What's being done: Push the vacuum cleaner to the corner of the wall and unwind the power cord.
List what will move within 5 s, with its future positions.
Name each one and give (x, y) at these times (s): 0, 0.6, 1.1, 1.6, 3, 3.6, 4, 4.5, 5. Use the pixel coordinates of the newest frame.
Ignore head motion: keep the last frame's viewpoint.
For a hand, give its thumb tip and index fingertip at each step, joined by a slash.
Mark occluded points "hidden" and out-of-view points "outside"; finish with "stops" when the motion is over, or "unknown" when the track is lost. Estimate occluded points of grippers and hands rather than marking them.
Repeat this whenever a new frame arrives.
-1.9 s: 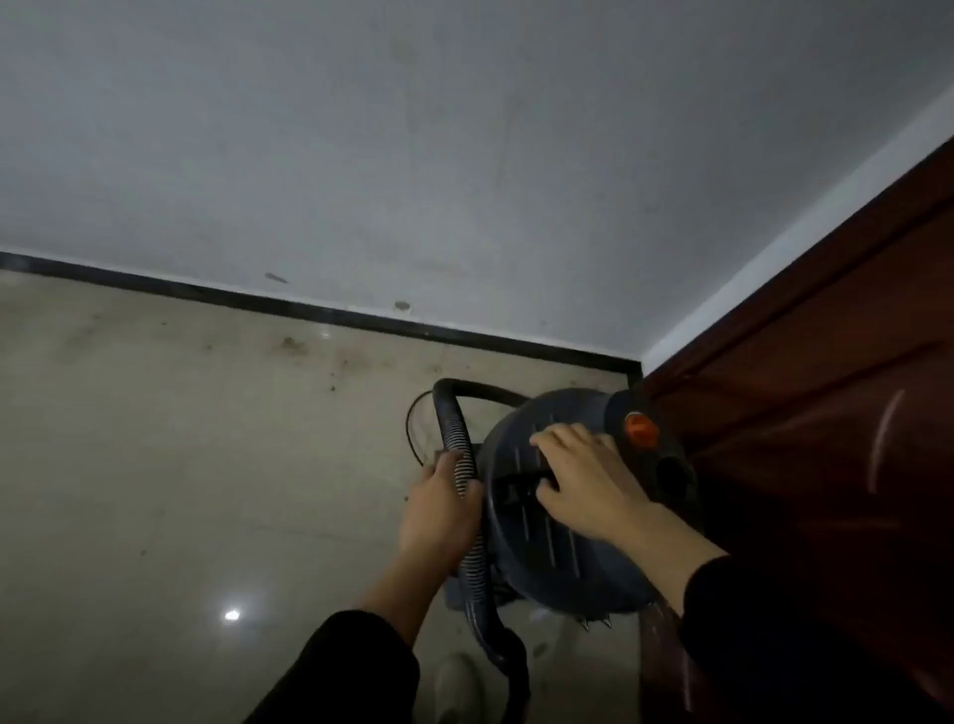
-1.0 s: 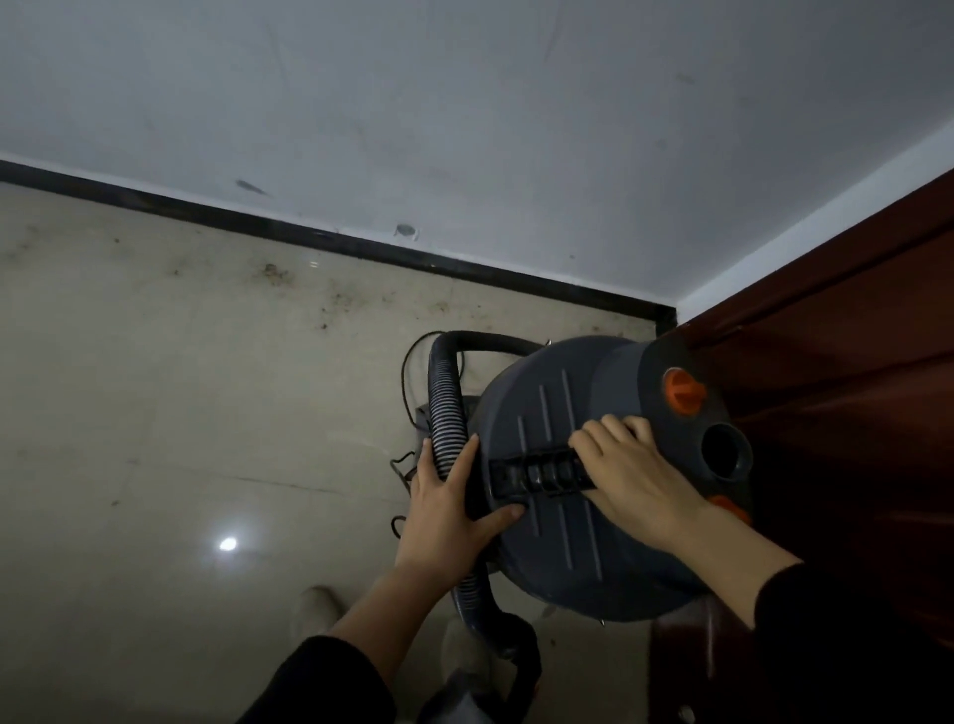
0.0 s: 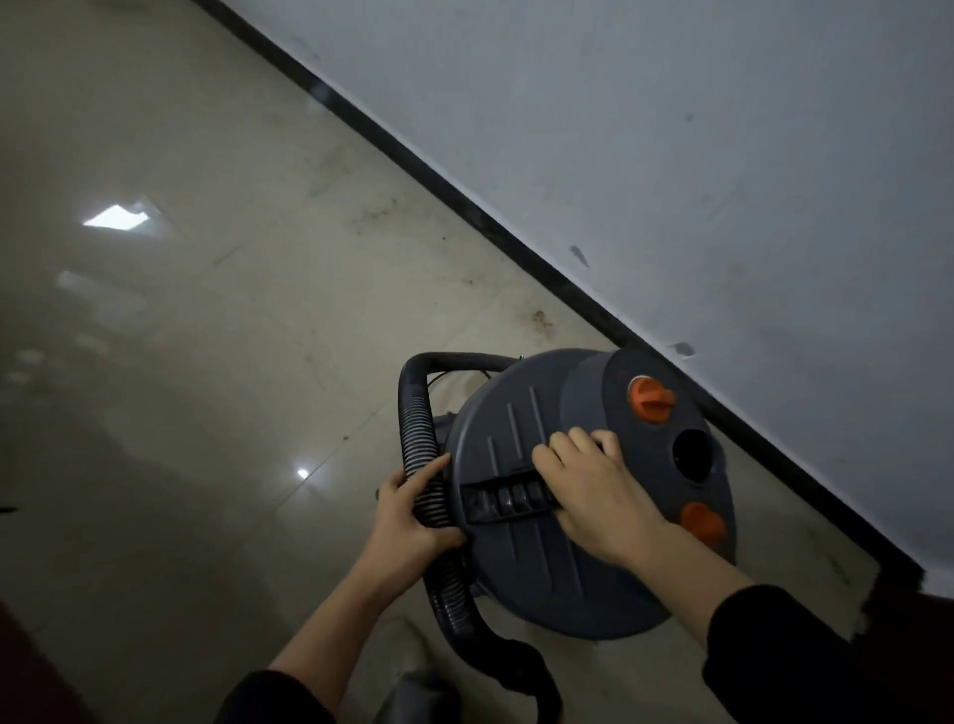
gray canister vacuum cleaner: (584, 493) (439, 362) (349, 261) (240, 168) outside outside (21, 0) outside outside
black ribbed vacuum hose: (422, 455) (270, 369) (185, 285) (72, 188) outside outside outside outside outside
left hand: (461, 538)/(454, 459) (345, 437)/(300, 360) (263, 317)/(210, 269) (155, 217)/(101, 183) outside outside outside outside outside
right hand: (567, 522)/(550, 481) (427, 382)/(394, 349) (296, 253)/(263, 231) (179, 153)/(145, 135) (6, 3)/outside outside outside outside outside

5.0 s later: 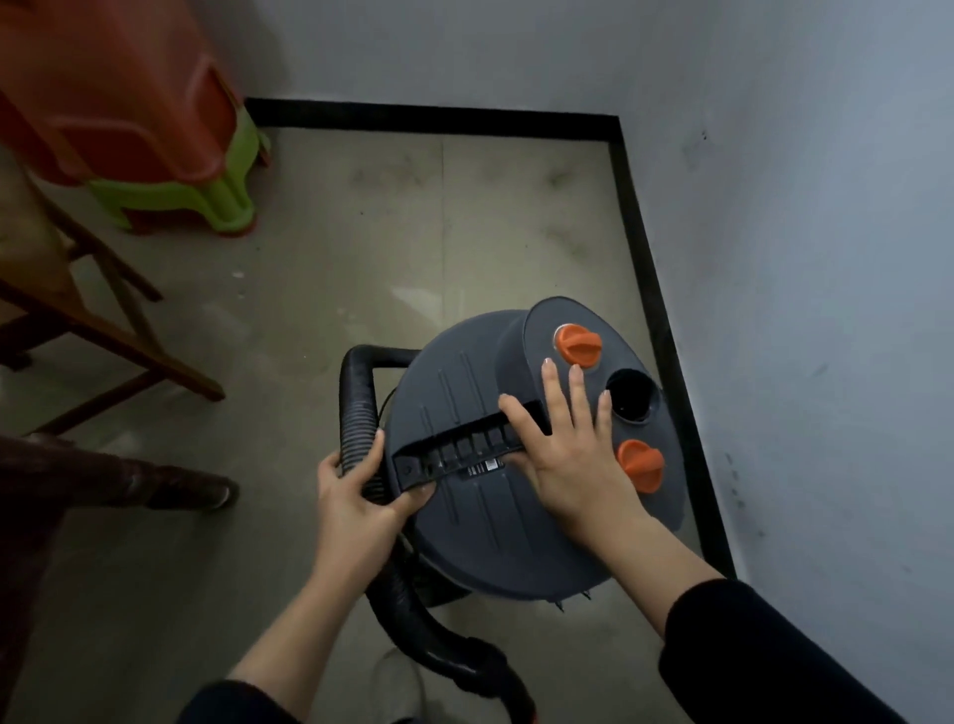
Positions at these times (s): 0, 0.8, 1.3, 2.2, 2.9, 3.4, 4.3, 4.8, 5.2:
gray canister vacuum cleaner: (531, 452) (462, 252) (435, 187) (439, 167) (436, 176) stops
black ribbed vacuum hose: (358, 436) (325, 205) (308, 146) (262, 145) (252, 155) (199, 155) (312, 189) (315, 195) (316, 225)
black power cord with plug: hidden (407, 308) (358, 204) (297, 160) (309, 212) (228, 105) (413, 264) (439, 265) (484, 296)
left hand: (431, 484)/(383, 428) (372, 218)/(345, 186) (355, 148)/(326, 125) (273, 147)/(268, 136) (243, 170)/(245, 156) (195, 156)/(200, 154) (318, 200)/(315, 191) (330, 229)/(314, 218) (442, 346)/(465, 370)
right hand: (507, 440)/(510, 393) (429, 185)/(435, 151) (407, 131)/(412, 94) (311, 169)/(324, 163) (307, 200)/(328, 216) (224, 106)/(237, 128) (442, 303)/(453, 293) (457, 282)/(490, 286) (491, 321)/(532, 328)

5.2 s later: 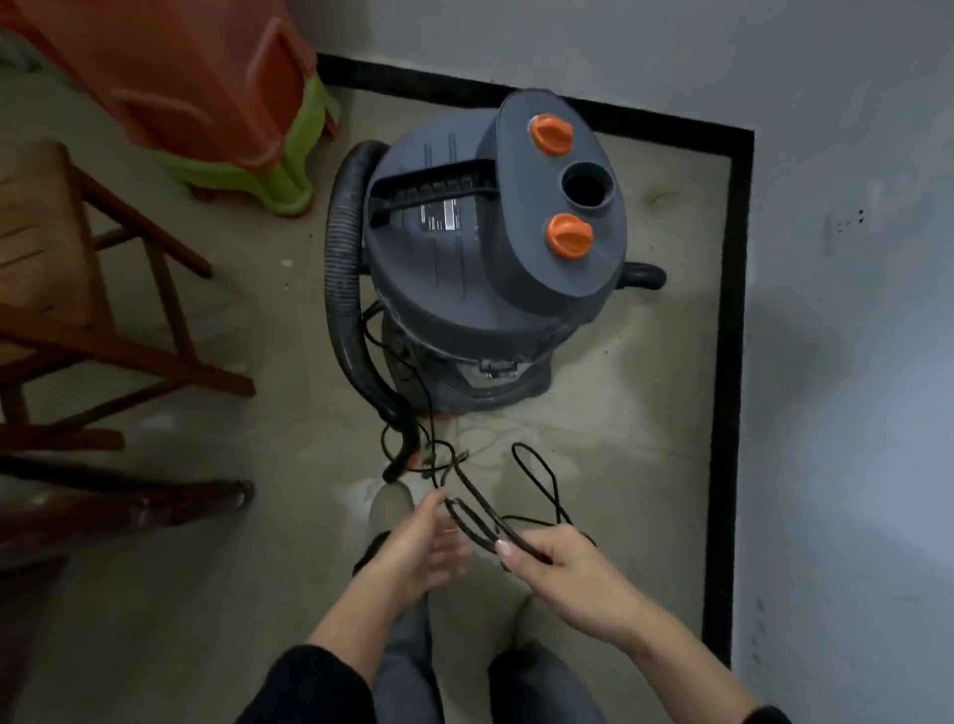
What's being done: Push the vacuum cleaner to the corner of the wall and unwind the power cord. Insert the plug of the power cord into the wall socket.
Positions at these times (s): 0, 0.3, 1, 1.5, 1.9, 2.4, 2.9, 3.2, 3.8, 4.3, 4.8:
black power cord with plug: (489, 522) (536, 635) (511, 643) (451, 640) (460, 643) (468, 609) (369, 622) (283, 676) outside outside outside
left hand: (448, 492)/(467, 525) (517, 550)/(514, 571) (454, 614)/(470, 605) (452, 646)/(463, 654) (428, 630)/(448, 614) (385, 558)/(389, 569) (237, 602)/(238, 632) (134, 686)/outside outside outside (305, 687)/(226, 603)
right hand: (494, 542)/(536, 580) (548, 683)/(580, 697) (600, 628)/(587, 641) (509, 593)/(491, 601) (490, 612)/(488, 601) (512, 653)/(521, 600) (448, 608)/(415, 671) (531, 528)/(499, 553) (273, 696)/outside (245, 653)/(290, 682) outside/(404, 711)

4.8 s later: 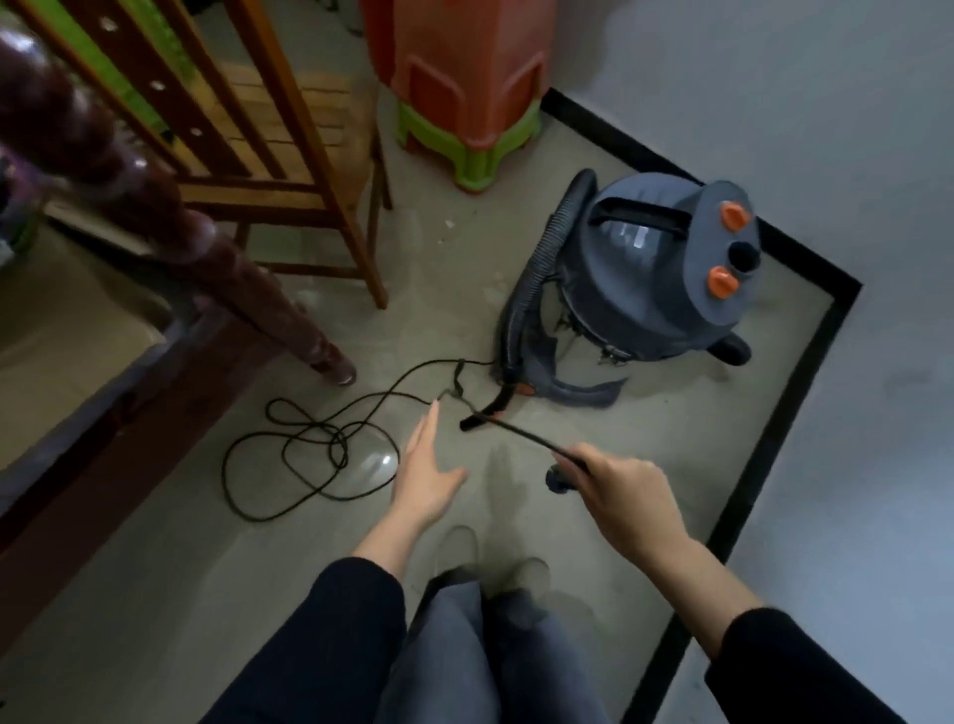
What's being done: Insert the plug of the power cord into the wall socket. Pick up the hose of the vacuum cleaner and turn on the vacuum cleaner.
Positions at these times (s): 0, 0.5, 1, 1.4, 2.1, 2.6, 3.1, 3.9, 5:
black power cord with plug: (365, 425) (445, 479) (602, 478) (836, 445) (910, 364) (904, 367) (904, 369) (909, 372) (415, 484)
left hand: (466, 466)/(435, 401) (540, 545)/(516, 563) (758, 531)/(770, 549) (818, 441)/(829, 449) (912, 348)/(917, 365) (894, 361)/(899, 372) (902, 360)/(906, 368) (906, 362)/(890, 374) (817, 276)/(800, 281)
right hand: (555, 455)/(564, 471) (780, 460)/(759, 477) (865, 522)/(851, 506) (950, 451)/(944, 444) (918, 393)/(922, 375) (900, 407)/(908, 384) (899, 398)/(905, 380) (894, 399)/(899, 385) (799, 290)/(793, 288)

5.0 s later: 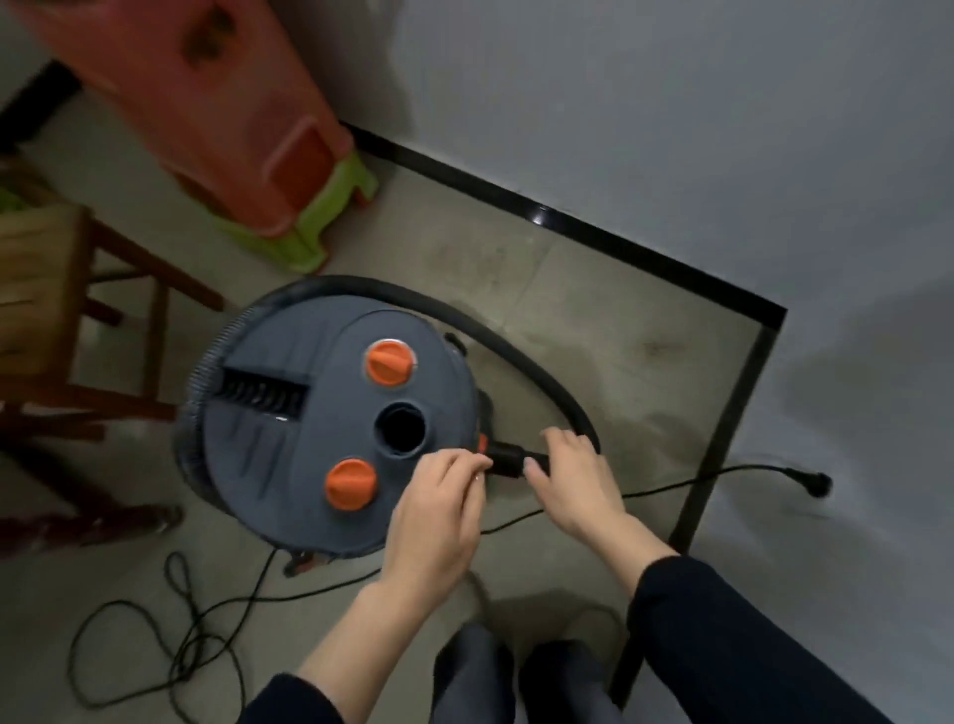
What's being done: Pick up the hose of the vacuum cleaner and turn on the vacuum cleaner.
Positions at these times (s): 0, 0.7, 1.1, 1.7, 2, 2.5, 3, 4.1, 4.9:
gray canister vacuum cleaner: (340, 425) (357, 427) (347, 426) (291, 443) (262, 468) (175, 540) (156, 569) (167, 578) (152, 569)
black ribbed vacuum hose: (231, 331) (190, 361) (203, 351) (157, 359) (102, 388) (60, 426) (82, 412) (54, 387) (286, 612)
left hand: (480, 472)/(487, 462) (227, 433)/(210, 416) (218, 427)/(221, 411) (167, 414)/(173, 391) (115, 443)/(136, 415) (36, 501)/(56, 472) (38, 461)/(42, 454) (42, 460)/(60, 447) (344, 688)/(342, 597)
right hand: (527, 451)/(541, 434) (406, 406)/(454, 414) (388, 344)/(440, 322) (315, 370)/(370, 390) (274, 401)/(331, 422) (186, 502)/(243, 520) (144, 470)/(201, 439) (134, 397)/(118, 378) (217, 531)/(272, 515)

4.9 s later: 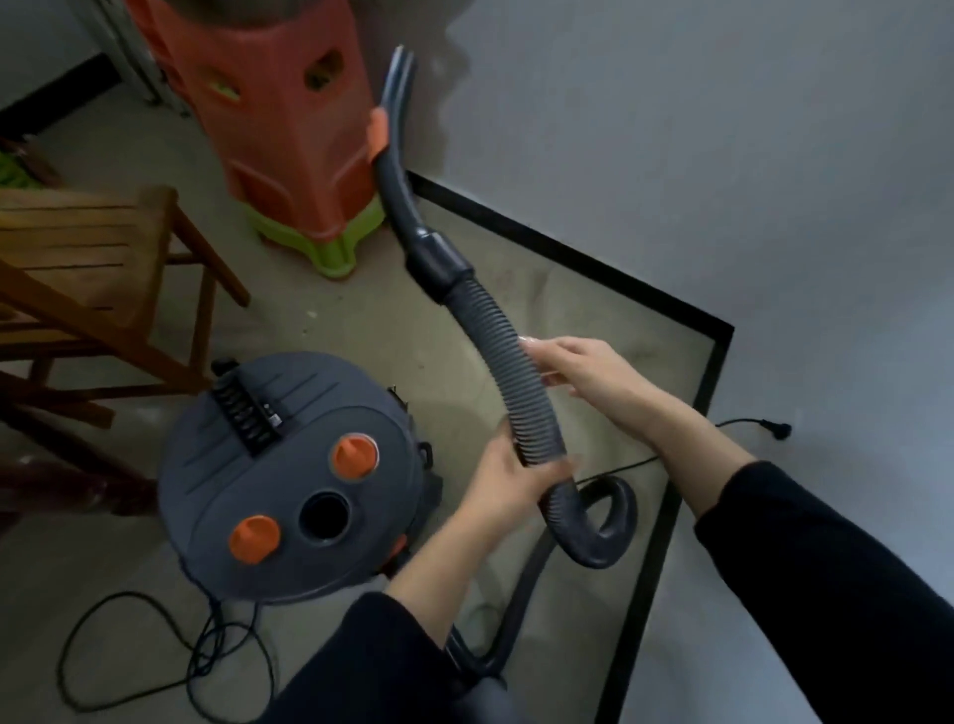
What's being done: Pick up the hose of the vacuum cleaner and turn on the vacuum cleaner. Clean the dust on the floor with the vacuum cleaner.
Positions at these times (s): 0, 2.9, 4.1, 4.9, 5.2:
black ribbed vacuum hose: (529, 418) hidden (757, 519) (623, 260) (570, 253)

